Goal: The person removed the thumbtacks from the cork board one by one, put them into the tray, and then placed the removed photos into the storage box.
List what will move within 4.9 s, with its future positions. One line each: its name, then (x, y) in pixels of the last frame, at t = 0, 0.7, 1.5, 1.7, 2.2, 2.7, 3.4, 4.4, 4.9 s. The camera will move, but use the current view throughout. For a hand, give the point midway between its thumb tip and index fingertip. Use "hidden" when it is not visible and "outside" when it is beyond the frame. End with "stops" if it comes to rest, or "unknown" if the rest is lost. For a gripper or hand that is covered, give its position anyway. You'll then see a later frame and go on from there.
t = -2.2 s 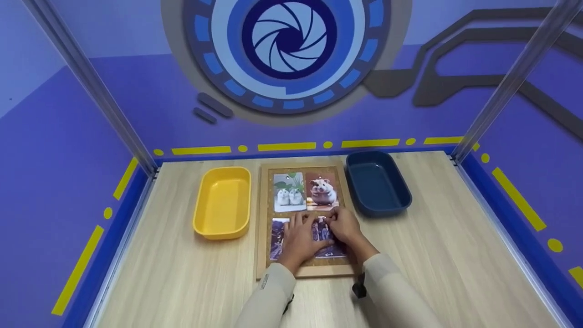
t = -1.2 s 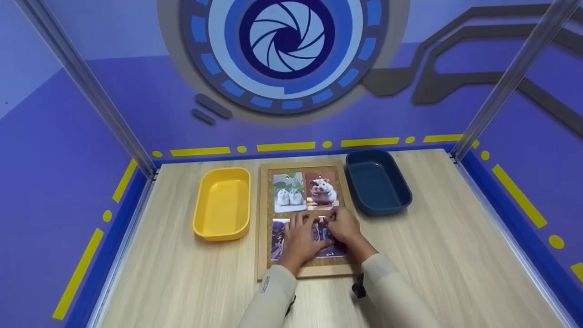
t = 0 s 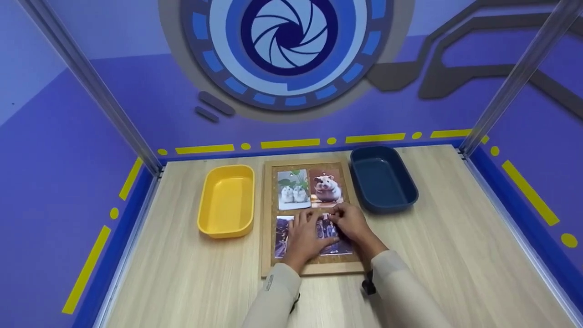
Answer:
dark blue tray: (383, 179) (383, 179) (383, 179) (383, 179) (383, 179) (383, 179) (383, 179) (385, 182) (387, 192)
small thumbtack: (330, 216) (329, 216) (329, 216) (329, 216) (329, 215) (333, 212) (357, 184) hidden hidden
right hand: (334, 220) (334, 220) (334, 219) (334, 219) (335, 219) (337, 215) (362, 186) (384, 204) (386, 214)

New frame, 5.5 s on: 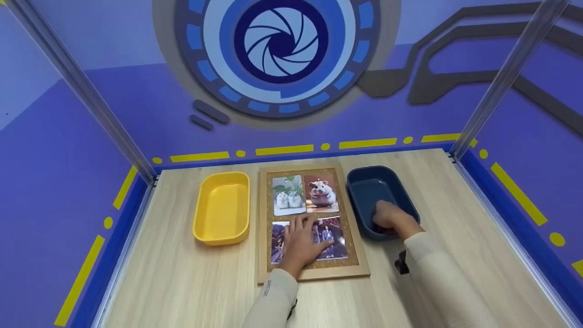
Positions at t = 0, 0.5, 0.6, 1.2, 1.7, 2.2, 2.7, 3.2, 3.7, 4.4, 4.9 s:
right hand: (381, 223) (381, 217) (381, 215) (363, 198) (342, 212) (339, 224) (340, 226) (338, 224) (337, 225) (340, 227) (341, 231)

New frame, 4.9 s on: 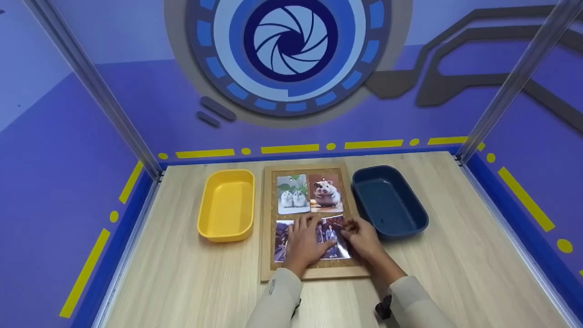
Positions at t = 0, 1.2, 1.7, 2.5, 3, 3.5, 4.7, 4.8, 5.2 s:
left hand: (332, 229) (332, 231) (331, 229) (329, 230) (324, 229) (312, 228) (222, 233) (215, 232) (200, 235)

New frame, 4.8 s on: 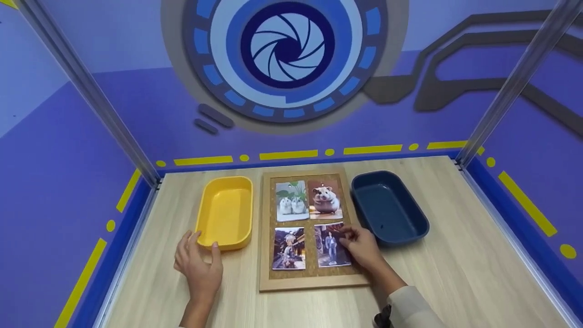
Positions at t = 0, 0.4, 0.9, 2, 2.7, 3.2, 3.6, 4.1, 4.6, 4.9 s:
yellow storage box: (225, 212) (225, 212) (225, 212) (224, 219) (224, 224) stops
left hand: (213, 241) (197, 244) (202, 240) (199, 237) (209, 242) stops

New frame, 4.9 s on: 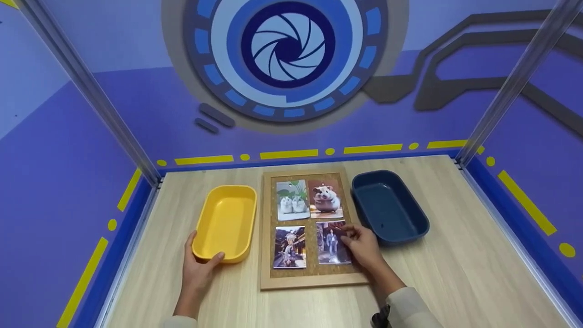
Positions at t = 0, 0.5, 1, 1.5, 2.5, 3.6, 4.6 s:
photo of a person in a blue outfit: (333, 242) (332, 240) (326, 229) (313, 226) (275, 216) (256, 220) (245, 227)
right hand: (343, 236) (343, 234) (338, 224) (326, 220) (289, 211) (269, 214) (256, 220)

